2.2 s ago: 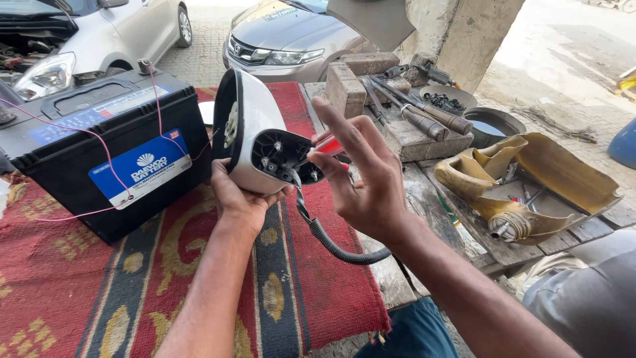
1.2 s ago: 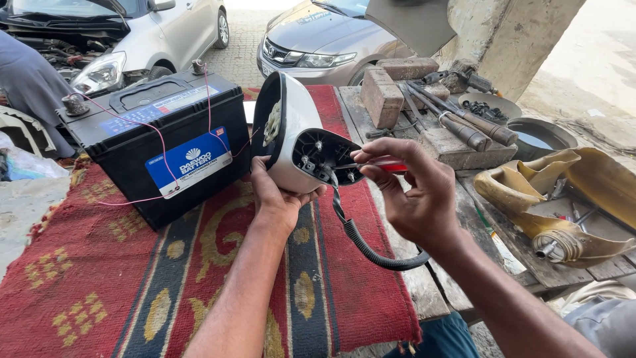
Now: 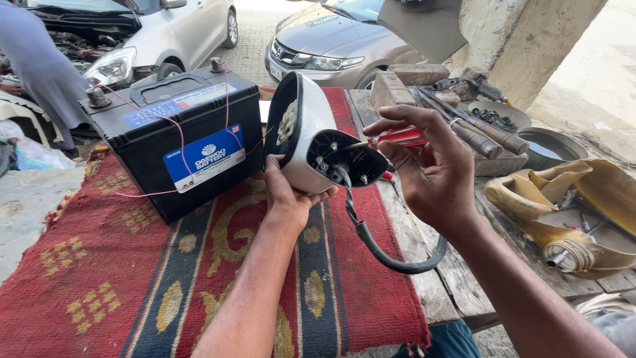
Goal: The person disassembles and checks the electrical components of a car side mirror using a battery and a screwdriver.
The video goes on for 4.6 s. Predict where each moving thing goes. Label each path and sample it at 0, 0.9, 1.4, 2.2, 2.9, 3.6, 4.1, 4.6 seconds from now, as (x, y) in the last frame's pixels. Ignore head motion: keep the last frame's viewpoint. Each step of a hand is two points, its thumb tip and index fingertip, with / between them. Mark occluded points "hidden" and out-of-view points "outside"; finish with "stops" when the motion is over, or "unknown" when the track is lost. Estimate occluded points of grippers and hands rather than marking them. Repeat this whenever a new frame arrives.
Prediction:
red-handled screwdriver: (381, 140) (379, 141) (384, 138) (385, 141) (388, 140) (378, 158) (379, 159) (385, 163)
right hand: (384, 143)/(384, 116) (384, 144)/(381, 117) (374, 137)/(396, 99) (390, 144)/(396, 110) (383, 137)/(406, 121) (375, 155)/(390, 134) (377, 157)/(393, 138) (380, 163)/(396, 157)

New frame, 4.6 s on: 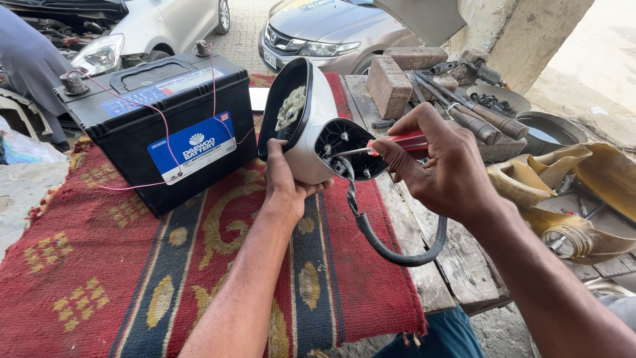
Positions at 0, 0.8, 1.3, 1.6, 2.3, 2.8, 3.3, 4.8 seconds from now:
white car side mirror with cable: (312, 122) (312, 148) (314, 174) (316, 175) (322, 146) (342, 117) (331, 145) (315, 178)
red-handled screwdriver: (382, 147) (441, 135) (369, 222) (368, 224) (375, 228) stops
left hand: (283, 142)/(303, 147) (274, 135)/(273, 151) (295, 143)/(274, 146) (299, 140)/(272, 146) (297, 139)/(289, 147) (314, 153)/(321, 153) (269, 120)/(252, 108) (280, 138)/(277, 139)
right hand: (377, 149)/(393, 142) (442, 121)/(447, 127) (365, 212)/(367, 206) (356, 214)/(358, 206) (358, 181)/(342, 164) (380, 171)/(388, 141) (381, 179)/(370, 157) (366, 211)/(357, 200)

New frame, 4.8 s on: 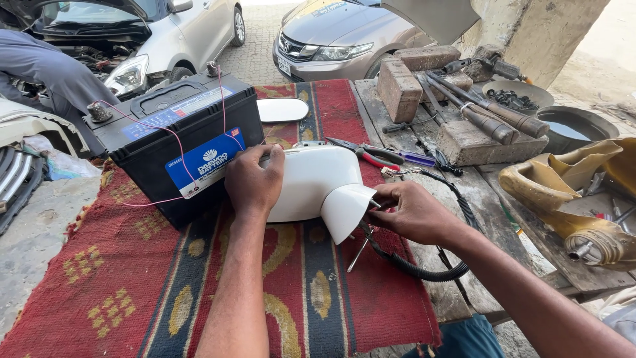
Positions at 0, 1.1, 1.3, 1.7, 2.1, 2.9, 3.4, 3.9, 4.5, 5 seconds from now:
white car side mirror with cable: (313, 186) (319, 178) (320, 179) (321, 171) (319, 157) (311, 160) (310, 149) (366, 114) (351, 108) (274, 153)
left hand: (278, 147)/(276, 149) (277, 140)/(279, 147) (280, 145)/(282, 148) (274, 143)/(281, 137) (249, 125)/(262, 110) (266, 131)/(276, 128) (261, 118)/(282, 119) (309, 131)/(290, 100) (310, 138)/(309, 113) (292, 138)/(319, 131)
right hand: (365, 218)/(356, 206) (343, 206)/(362, 180) (350, 206)/(366, 179) (377, 172)/(384, 165) (401, 146)/(394, 168) (367, 182)/(382, 177) (331, 213)/(347, 175) (307, 190)/(326, 148) (291, 196)/(339, 133) (334, 194)/(347, 119)

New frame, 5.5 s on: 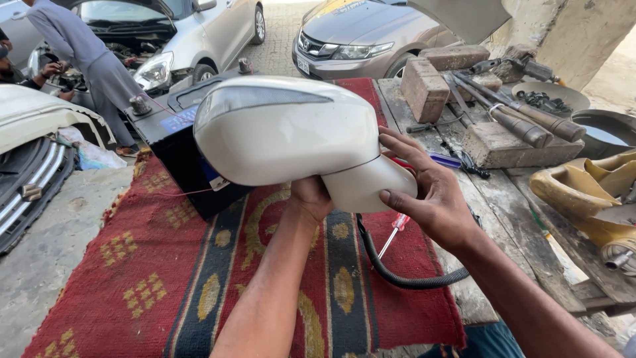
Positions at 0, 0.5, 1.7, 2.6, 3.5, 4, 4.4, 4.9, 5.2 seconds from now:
white car side mirror with cable: (296, 137) (285, 135) (300, 157) (405, 121) (358, 168) (353, 181) (348, 183) stops
left hand: (294, 182)/(314, 178) (310, 192)/(330, 190) (305, 182)/(326, 183) (328, 132)/(359, 128) (339, 137)/(330, 149) (338, 144)/(326, 164) (325, 146)/(321, 163) (316, 143)/(312, 147) (325, 137)/(314, 144)
right hand: (379, 196)/(383, 136) (367, 196)/(373, 138) (351, 199)/(383, 142) (354, 182)/(375, 154) (366, 157)/(334, 181) (356, 170)/(344, 210) (344, 169)/(331, 213) (423, 170)/(431, 187) (422, 184)/(421, 184)

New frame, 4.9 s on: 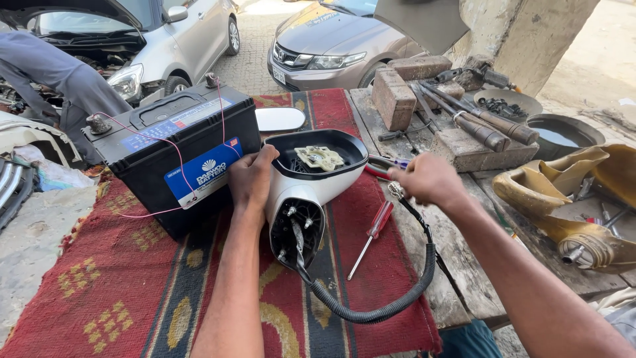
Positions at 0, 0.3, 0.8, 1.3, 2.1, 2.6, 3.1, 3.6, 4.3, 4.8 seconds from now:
left hand: (281, 151)/(278, 155) (288, 145)/(279, 152) (289, 119)/(290, 107) (285, 112)/(279, 96) (294, 122)/(290, 107) (297, 132)/(290, 108) (302, 145)/(302, 132) (299, 138)/(300, 137) (284, 145)/(282, 151) (276, 161)/(277, 164)
right hand: (391, 173)/(399, 189) (389, 187)/(389, 187) (344, 145)/(331, 124) (309, 120)/(308, 110) (313, 130)/(312, 123) (299, 142)/(298, 125) (304, 127)/(314, 105) (309, 129)/(310, 106) (288, 122)/(293, 124) (270, 153)/(270, 157)

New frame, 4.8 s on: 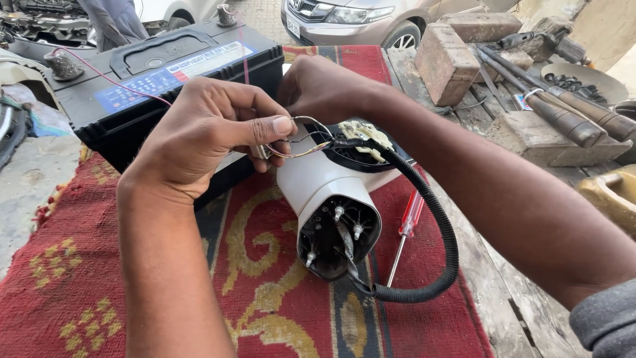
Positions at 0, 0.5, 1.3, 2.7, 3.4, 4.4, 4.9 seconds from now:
thin pink battery lead wire: (246, 70) (259, 74) (258, 78) (234, 63) (232, 62) (223, 85) (218, 97)
left hand: (294, 130)/(294, 133) (293, 123)/(295, 129) (300, 131)/(299, 138) (341, 109)/(341, 112) (341, 112)/(344, 114) (321, 127)/(323, 115) (333, 120)/(324, 133)
right hand: (282, 116)/(281, 120) (297, 96)/(299, 101) (301, 120)/(292, 132) (346, 92)/(335, 80) (340, 96)/(331, 85) (218, 78)/(220, 79) (93, 214)/(105, 229)

